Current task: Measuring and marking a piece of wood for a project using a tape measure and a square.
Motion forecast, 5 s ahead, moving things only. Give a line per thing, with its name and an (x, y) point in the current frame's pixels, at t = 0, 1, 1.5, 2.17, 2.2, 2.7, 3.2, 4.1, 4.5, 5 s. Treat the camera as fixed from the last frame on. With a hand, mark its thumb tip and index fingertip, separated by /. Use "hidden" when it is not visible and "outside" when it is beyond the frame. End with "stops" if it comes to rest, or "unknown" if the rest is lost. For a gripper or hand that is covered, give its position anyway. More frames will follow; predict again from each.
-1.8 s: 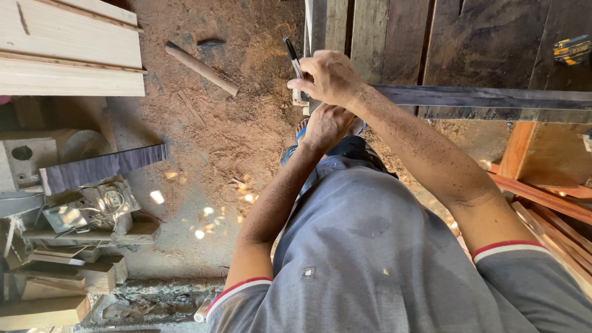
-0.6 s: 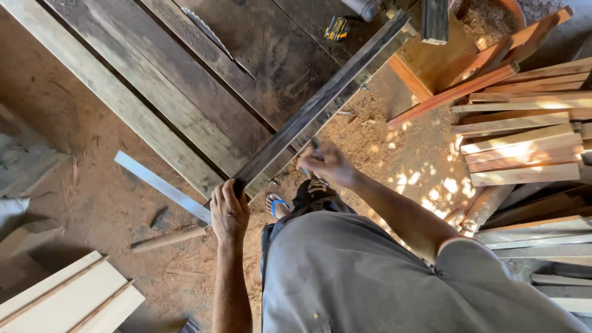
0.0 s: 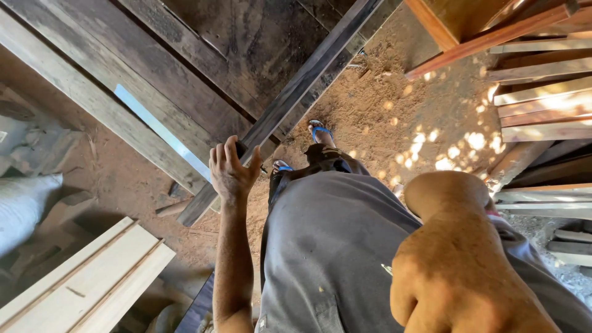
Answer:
long dark wooden plank: (290, 96) (290, 96) (290, 96) (290, 96) (290, 96) (290, 96) (290, 96) (290, 96) (216, 120) (201, 133)
metal try square with black handle: (174, 143) (141, 195) (121, 208) (159, 254) (162, 257) (174, 290) (164, 273) (173, 39) outside (174, 46)
pen with black cap: (388, 269) (325, 244) (266, 172) (275, 171) (279, 171) (278, 231) (276, 185) (271, 71) (274, 35) (264, 56)
left hand: (256, 146)/(234, 138) (215, 171)/(186, 166) (225, 194)/(192, 191) (250, 252)/(220, 248) (252, 255)/(222, 251) (255, 297)/(232, 292) (248, 279)/(220, 271) (238, 128)/(198, 99) (220, 131)/(202, 121) (233, 142)/(214, 131)
right hand: outside/(498, 302) (270, 255)/(275, 241) (260, 184)/(280, 180) (267, 183)/(272, 181) (272, 183)/(277, 180) (275, 225)/(280, 218) (251, 267)/(250, 254) (259, 85)/(263, 90) (260, 57)/(263, 64) (255, 79)/(254, 80)

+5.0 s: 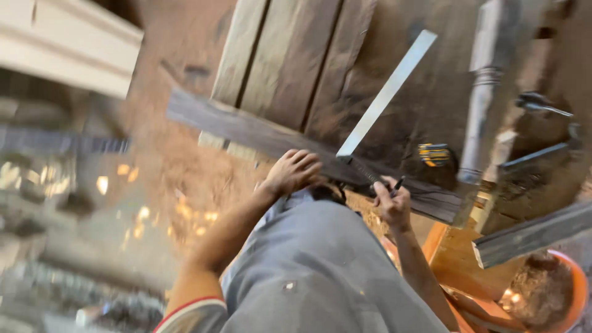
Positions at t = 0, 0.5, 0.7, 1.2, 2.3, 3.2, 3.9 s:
long dark wooden plank: (313, 154) (292, 164) stops
metal try square with black handle: (375, 111) (280, 126) (252, 125) (232, 113) (219, 129) (231, 98) (232, 99)
pen with black cap: (397, 186) (317, 181) (288, 176) (274, 165) (206, 107) (198, 106) (198, 106)
left hand: (316, 184)/(320, 166) (290, 193)/(302, 177) (258, 188)/(270, 172) (238, 168)/(248, 153) (236, 164)/(243, 148) (237, 163)/(241, 157) (238, 162)/(242, 156)
right hand: (376, 185)/(373, 181) (304, 185)/(299, 186) (276, 179)/(271, 181) (258, 165)/(258, 168) (195, 105)/(209, 110) (187, 113)/(206, 117) (186, 113)/(205, 117)

